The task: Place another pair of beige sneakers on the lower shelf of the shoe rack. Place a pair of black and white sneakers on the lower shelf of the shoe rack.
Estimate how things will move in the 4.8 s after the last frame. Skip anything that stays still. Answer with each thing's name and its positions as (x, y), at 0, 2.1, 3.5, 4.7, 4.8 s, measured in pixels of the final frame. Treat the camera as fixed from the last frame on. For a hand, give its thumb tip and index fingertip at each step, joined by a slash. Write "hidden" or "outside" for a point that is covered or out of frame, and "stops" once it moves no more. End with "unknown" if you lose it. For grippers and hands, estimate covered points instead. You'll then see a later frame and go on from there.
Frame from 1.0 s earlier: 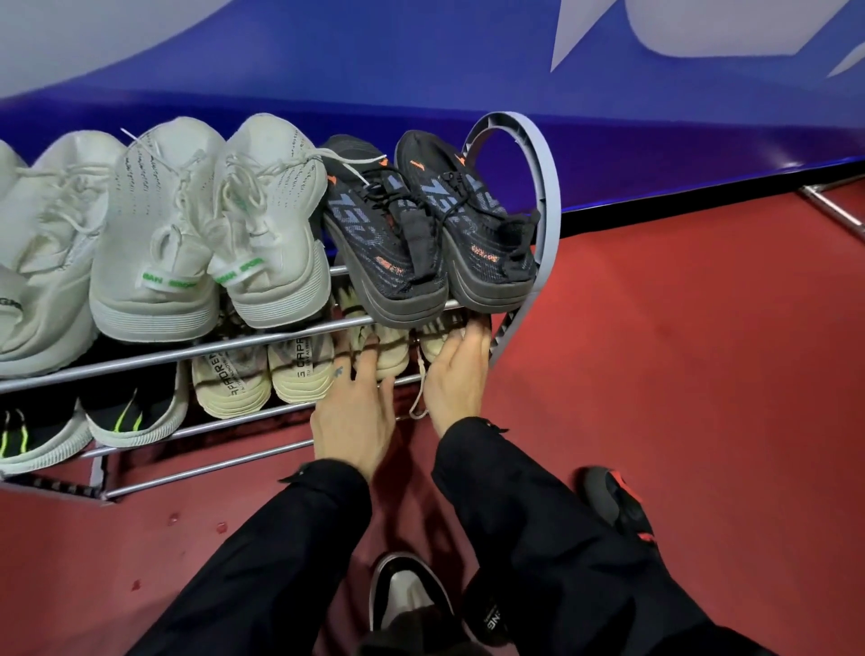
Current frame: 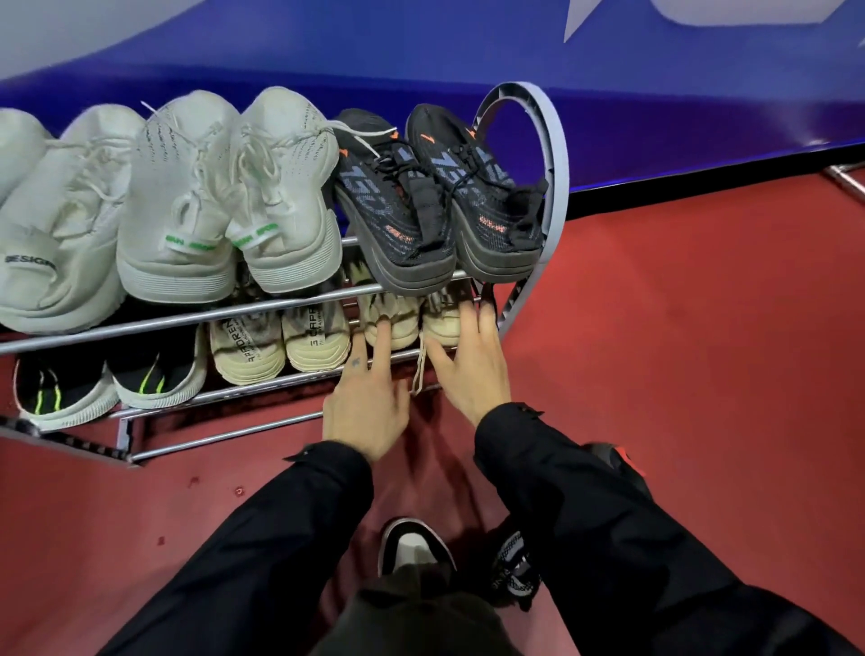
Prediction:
black and white sneaker: (511, 565) (578, 554) (245, 490) (138, 443) (142, 440)
black and white sneaker: hidden (703, 653) (373, 460) (245, 430) (237, 424)
left hand: (402, 383)/(381, 322) (530, 536)/(520, 492) (244, 512)/(236, 513) (151, 428)/(140, 437) (153, 434)/(135, 437)
right hand: (430, 337)/(455, 311) (671, 626)/(653, 655) (370, 474)/(382, 481) (249, 388)/(261, 392) (244, 388)/(252, 391)

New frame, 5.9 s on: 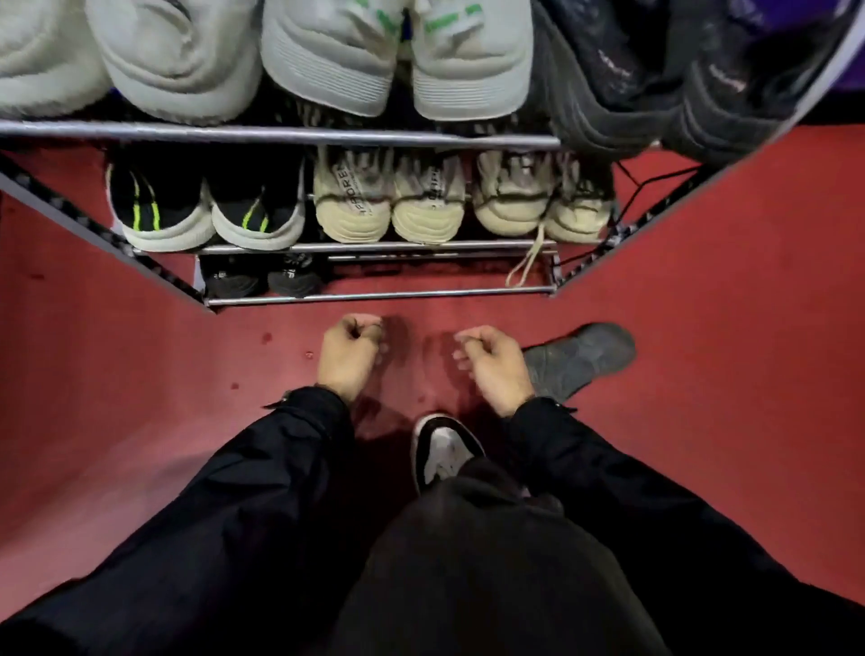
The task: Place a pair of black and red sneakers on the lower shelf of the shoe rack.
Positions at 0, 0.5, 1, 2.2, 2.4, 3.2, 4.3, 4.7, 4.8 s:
black and red sneaker: (578, 358) (554, 369) (562, 403) (616, 435) (607, 428) (402, 340) (368, 283) stops
black and red sneaker: outside outside outside (667, 616) (744, 542) (582, 365) (440, 299) (436, 279) (431, 272)
left hand: (371, 332)/(382, 327) (491, 377)/(501, 381) (572, 365)/(583, 412) (611, 452)/(625, 439) (590, 442)/(607, 433) (391, 374)/(389, 339) (383, 272)/(358, 275) (385, 285)/(356, 296) (377, 295)/(356, 288)
right hand: (466, 345)/(456, 345) (533, 378)/(540, 391) (628, 426)/(614, 389) (680, 614)/(662, 589) (739, 535)/(711, 499) (554, 391)/(579, 367) (440, 320)/(458, 286) (434, 283)/(443, 272) (434, 270)/(452, 263)

